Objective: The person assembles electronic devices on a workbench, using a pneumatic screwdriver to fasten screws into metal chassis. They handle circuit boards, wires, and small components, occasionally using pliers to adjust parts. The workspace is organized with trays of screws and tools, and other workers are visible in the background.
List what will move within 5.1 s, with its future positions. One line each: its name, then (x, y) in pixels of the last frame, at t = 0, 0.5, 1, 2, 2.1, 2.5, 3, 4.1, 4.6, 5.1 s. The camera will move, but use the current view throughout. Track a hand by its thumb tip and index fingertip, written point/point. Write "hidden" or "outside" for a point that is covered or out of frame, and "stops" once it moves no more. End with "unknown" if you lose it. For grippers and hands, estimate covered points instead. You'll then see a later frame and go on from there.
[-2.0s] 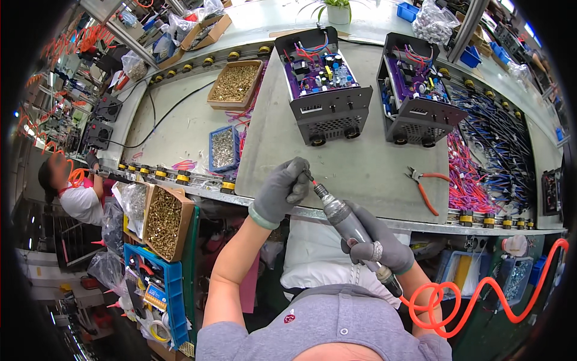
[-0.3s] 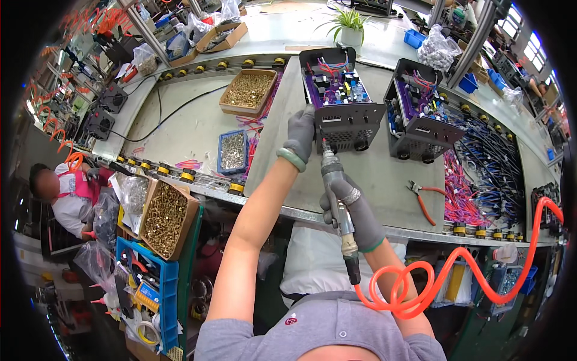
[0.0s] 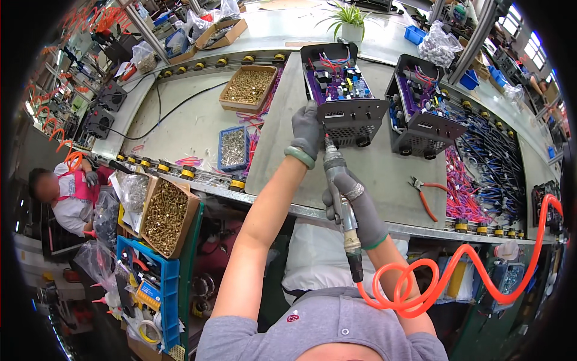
silver pneumatic screwdriver with orange coiled hose: (343, 200) (333, 200) (340, 183) (378, 216) (382, 218) (388, 218) (403, 209) (391, 193) (388, 178) (396, 197)
left hand: (310, 98)/(321, 105) (310, 101)/(321, 104) (308, 89)/(315, 92) (329, 165)/(329, 159) (330, 163)/(329, 158) (340, 148)/(345, 152) (370, 133)/(371, 145) (379, 131)/(372, 150) (374, 97)/(365, 90) (376, 111)/(379, 92)
right hand: (340, 176)/(328, 177) (331, 171)/(321, 171) (338, 166)/(328, 165) (378, 197)/(363, 205) (381, 205)/(366, 208) (392, 213)/(369, 207) (400, 215)/(388, 194) (385, 187)/(376, 170) (385, 161)/(377, 160) (392, 189)/(385, 186)

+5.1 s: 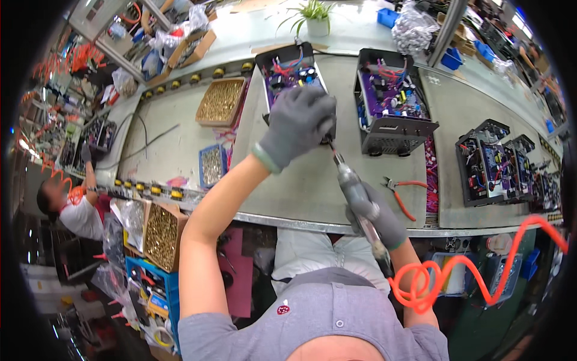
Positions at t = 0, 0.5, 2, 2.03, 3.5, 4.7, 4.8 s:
silver pneumatic screwdriver with orange coiled hose: (360, 206) (361, 234) (382, 211) (381, 211) (391, 237) (382, 234) (384, 234)
left hand: (330, 120)/(331, 100) (301, 175)/(301, 170) (361, 106)/(369, 115) (361, 106)/(368, 113) (370, 169)/(366, 163) (360, 165)/(358, 174) (359, 162)/(359, 172)
right hand: (353, 200)/(349, 195) (353, 229)/(348, 219) (379, 192)/(374, 187) (378, 191)/(373, 187) (390, 225)/(383, 223) (366, 243)/(377, 211) (373, 239)/(373, 219)

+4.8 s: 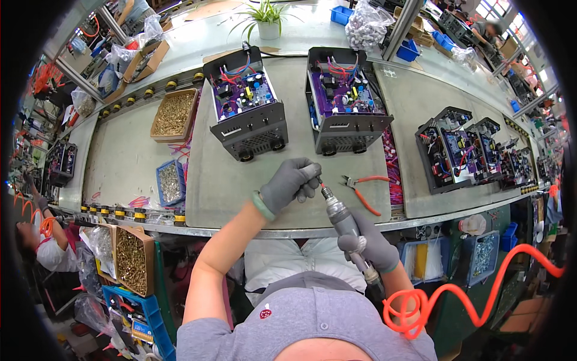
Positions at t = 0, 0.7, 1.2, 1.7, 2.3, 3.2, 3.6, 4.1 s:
silver pneumatic screwdriver with orange coiled hose: (349, 234) (345, 209) (336, 206) (346, 238) (332, 243) (348, 237) (347, 236) (351, 217)
left hand: (317, 163)/(318, 174) (319, 107)/(330, 111) (317, 109)/(327, 112) (309, 152)/(312, 153) (273, 197)/(268, 190) (308, 154)/(314, 165) (318, 158)/(314, 172) (311, 117)/(318, 123)
right hand: (338, 240)/(336, 219) (341, 191)/(334, 190) (332, 185)/(326, 187) (337, 233)/(335, 225) (321, 244)/(318, 228) (343, 243)/(331, 225) (335, 243)/(334, 218) (344, 201)/(339, 193)

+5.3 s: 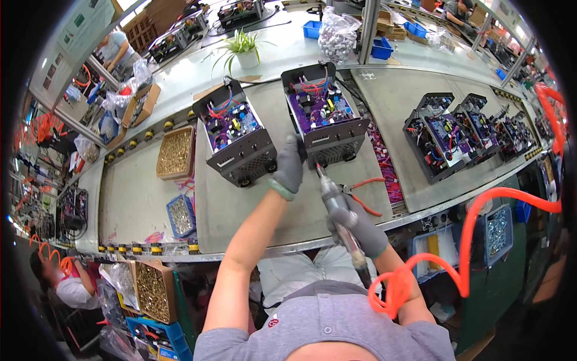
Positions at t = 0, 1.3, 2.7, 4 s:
silver pneumatic screwdriver with orange coiled hose: (342, 223) (364, 236) (385, 202) (390, 230)
left hand: (294, 136)/(307, 137) (322, 164)/(327, 173) (378, 122)/(365, 117) (356, 156)/(361, 166)
right hand: (331, 213)/(329, 205) (358, 244)/(345, 224) (374, 192)/(369, 182) (398, 218)/(369, 213)

